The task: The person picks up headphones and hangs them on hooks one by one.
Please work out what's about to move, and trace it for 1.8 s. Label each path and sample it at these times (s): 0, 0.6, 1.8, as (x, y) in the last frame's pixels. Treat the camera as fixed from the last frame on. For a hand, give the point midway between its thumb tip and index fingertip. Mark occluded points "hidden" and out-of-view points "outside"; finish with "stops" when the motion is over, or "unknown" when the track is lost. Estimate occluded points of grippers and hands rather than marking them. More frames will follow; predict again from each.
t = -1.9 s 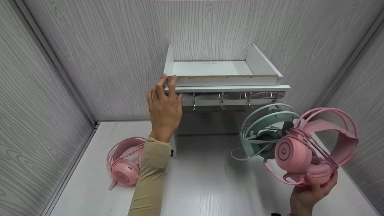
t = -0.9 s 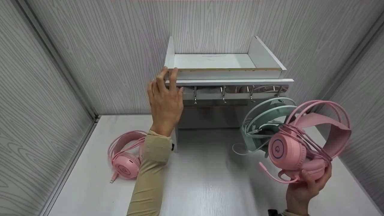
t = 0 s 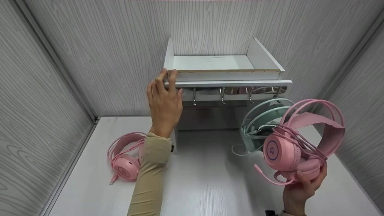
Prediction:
pink headphones: (302, 142) (298, 143) (287, 142)
right hand: (309, 157) (305, 157) (295, 156)

